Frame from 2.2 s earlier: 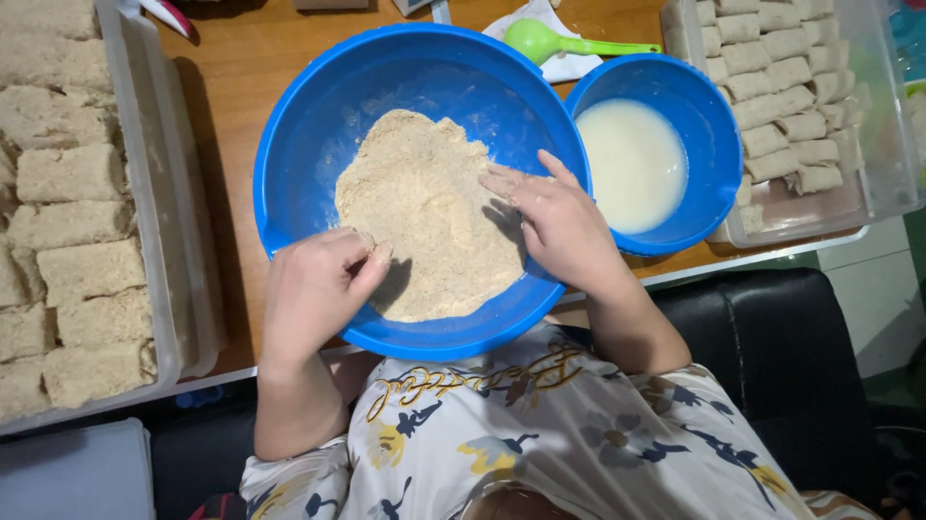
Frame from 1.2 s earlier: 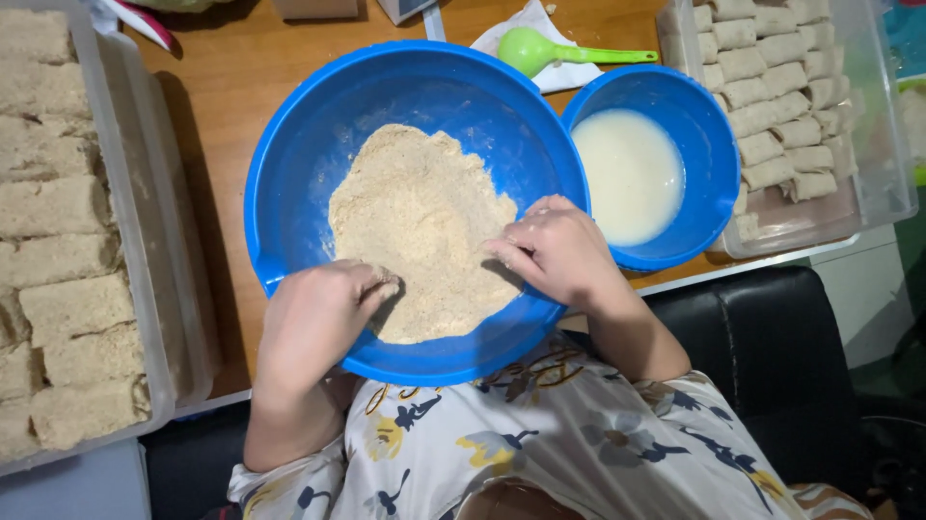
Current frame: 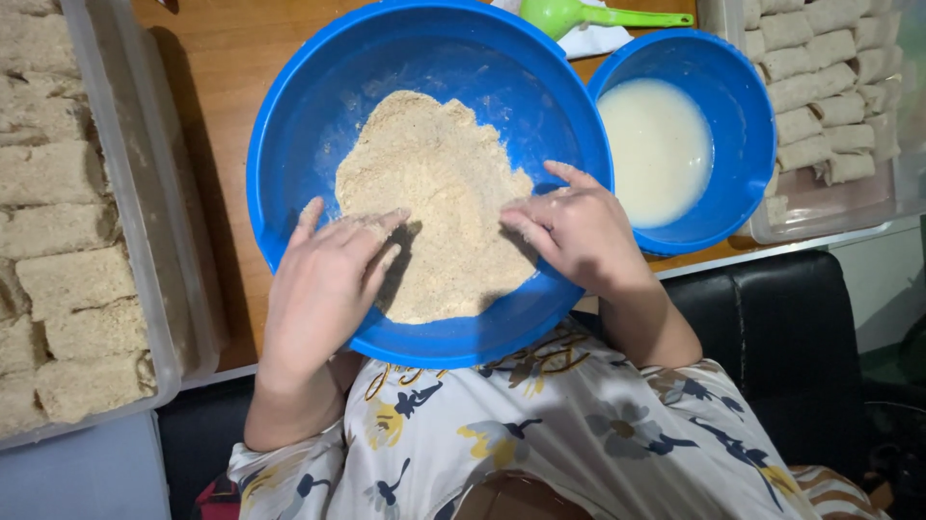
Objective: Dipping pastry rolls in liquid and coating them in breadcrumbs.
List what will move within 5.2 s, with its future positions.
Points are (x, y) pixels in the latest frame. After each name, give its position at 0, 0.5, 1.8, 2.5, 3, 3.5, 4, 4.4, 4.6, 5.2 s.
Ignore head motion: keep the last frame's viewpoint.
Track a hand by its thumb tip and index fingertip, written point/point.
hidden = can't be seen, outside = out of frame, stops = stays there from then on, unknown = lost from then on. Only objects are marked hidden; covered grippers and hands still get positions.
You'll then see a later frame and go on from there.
left hand: (388, 255)/(404, 216) (401, 256)/(405, 223) (404, 253)/(394, 245) (372, 250)/(384, 245) (402, 262)/(405, 247) (371, 251)/(410, 212) (418, 268)/(390, 267) (368, 253)/(410, 213) (382, 245)/(401, 191) (398, 258)/(369, 270)
right hand: (516, 224)/(506, 221) (511, 235)/(510, 229) (518, 210)/(501, 198) (542, 196)/(504, 163) (515, 211)/(539, 208) (534, 209)/(507, 186) (516, 209)/(516, 201) (512, 210)/(510, 202) (508, 219)/(497, 208) (509, 221)/(537, 227)

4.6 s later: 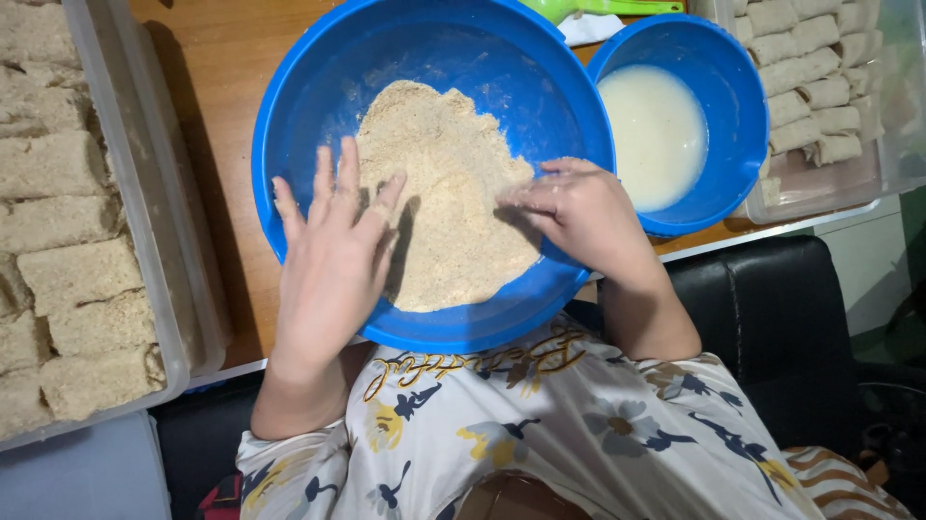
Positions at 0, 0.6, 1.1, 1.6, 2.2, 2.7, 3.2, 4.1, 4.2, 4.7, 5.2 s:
pale pastry roll: (770, 191) (770, 191) (770, 191) (770, 191) (770, 191) (770, 191) (770, 191) (770, 191) (770, 191) (770, 191) (751, 200)
left hand: (386, 236)/(405, 181) (403, 249)/(374, 262) (375, 238)/(400, 217) (414, 251)/(398, 245) (412, 245)/(409, 236) (400, 240)/(409, 207) (401, 246)/(417, 219) (404, 239)/(415, 228) (444, 249)/(425, 245) (743, 227)/(775, 179) (808, 184)/(831, 168)
right hand: (512, 209)/(501, 198) (513, 211)/(541, 217) (525, 203)/(504, 185) (532, 207)/(504, 192) (526, 207)/(503, 188) (523, 206)/(503, 188) (514, 207)/(501, 192) (527, 207)/(511, 184) (550, 209)/(537, 186) (895, 166)/(898, 147) (769, 217)/(777, 190)

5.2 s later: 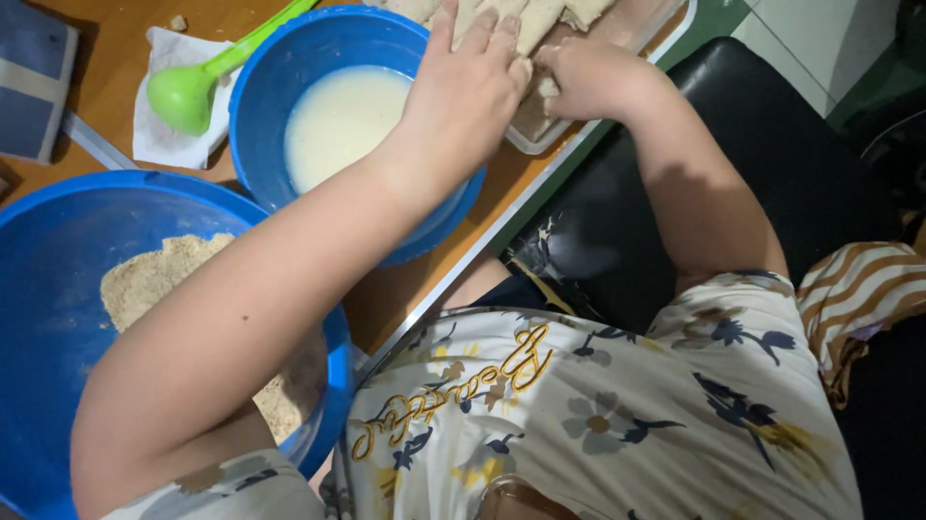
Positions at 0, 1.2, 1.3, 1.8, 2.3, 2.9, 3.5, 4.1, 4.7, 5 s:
pale pastry roll: (547, 87) (397, 103) (397, 104) (400, 109) (398, 95) (381, 40) (390, 50) (393, 54) (240, 158) (247, 274)
left hand: (502, 90)/(510, 59) (366, 128)/(369, 107) (367, 133)/(370, 110) (368, 139)/(362, 125) (365, 133)/(362, 104) (343, 91)/(338, 55) (349, 80)/(338, 41) (355, 76)/(340, 38) (179, 199)/(194, 180) (209, 304)/(226, 305)
right hand: (552, 103)/(543, 73) (394, 116)/(386, 89) (396, 118)/(389, 92) (413, 122)/(398, 87) (404, 110)/(395, 83) (395, 59)/(382, 29) (406, 57)/(391, 30) (408, 62)/(388, 31) (246, 172)/(216, 149) (244, 278)/(234, 265)

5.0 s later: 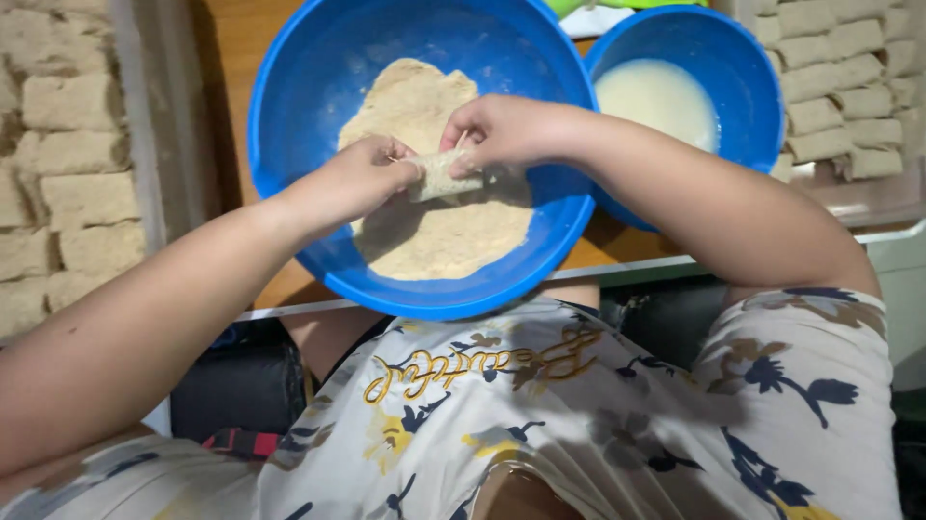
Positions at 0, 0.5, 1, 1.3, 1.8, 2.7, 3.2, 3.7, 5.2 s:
left hand: (422, 172)/(422, 182) (422, 179)/(406, 160) (418, 129)/(390, 129) (393, 79)/(370, 97) (427, 84)/(424, 89) (431, 137)/(428, 135) (393, 119)/(375, 125) (408, 120)/(409, 148) (421, 121)/(398, 142)
right hand: (456, 175)/(449, 159) (458, 176)/(450, 157) (447, 127)/(449, 102) (446, 77)/(467, 87) (423, 70)/(412, 89) (480, 118)/(467, 115) (485, 125)/(502, 94) (477, 101)/(483, 137) (473, 96)/(481, 126)

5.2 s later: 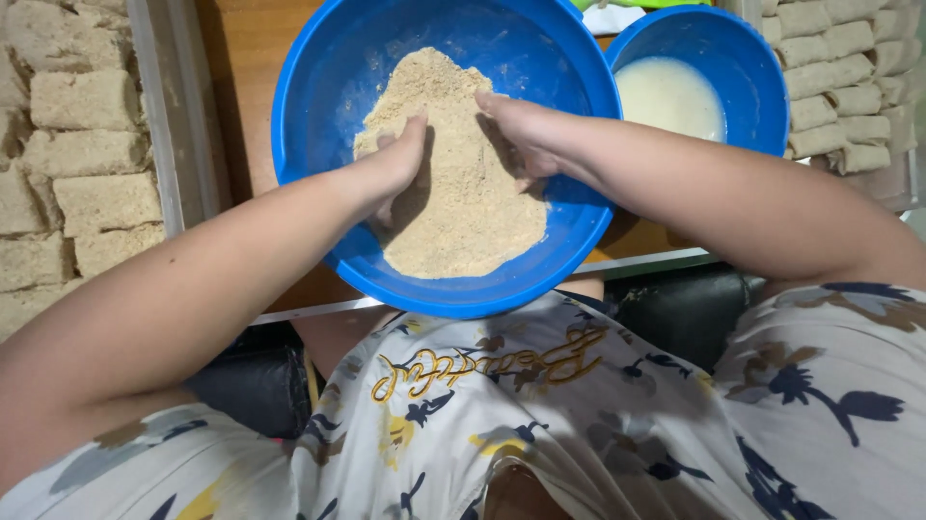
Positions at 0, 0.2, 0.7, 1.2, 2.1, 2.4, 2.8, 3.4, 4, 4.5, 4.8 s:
left hand: (422, 116)/(394, 137) (426, 111)/(410, 138) (433, 134)/(430, 132) (408, 153)/(413, 148) (448, 215)/(420, 147) (453, 221)/(425, 157) (453, 220)/(430, 158) (422, 104)/(429, 139) (421, 155)/(421, 156) (414, 126)/(416, 154) (391, 118)/(372, 141)
right hand: (476, 93)/(480, 123) (462, 94)/(449, 126) (465, 137)/(454, 122) (481, 141)/(446, 131) (465, 213)/(438, 146) (464, 226)/(436, 155) (457, 220)/(437, 152) (442, 93)/(434, 113) (485, 139)/(454, 123) (462, 122)/(462, 135) (471, 110)/(477, 114)

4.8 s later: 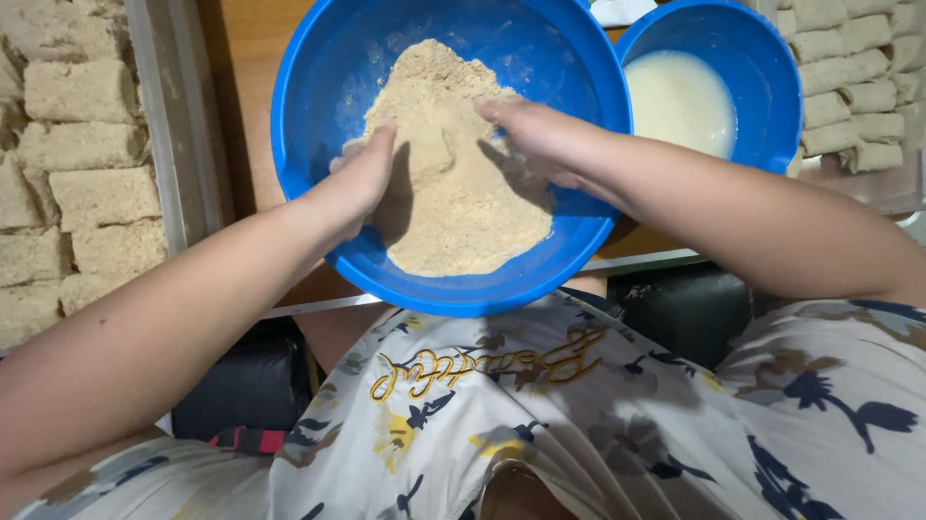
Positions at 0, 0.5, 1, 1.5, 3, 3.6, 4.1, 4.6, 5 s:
left hand: (392, 119)/(373, 140) (445, 152)/(440, 141) (456, 187)/(433, 142) (430, 189)/(410, 125) (422, 198)/(411, 161) (444, 164)/(399, 122) (439, 125)/(429, 122) (428, 115)/(425, 138) (429, 120)/(410, 142)
right hand: (472, 111)/(479, 113) (462, 153)/(454, 137) (471, 186)/(450, 149) (461, 184)/(438, 134) (455, 168)/(445, 156) (464, 162)/(456, 137) (450, 127)/(450, 126) (463, 122)/(467, 139) (455, 127)/(456, 139)

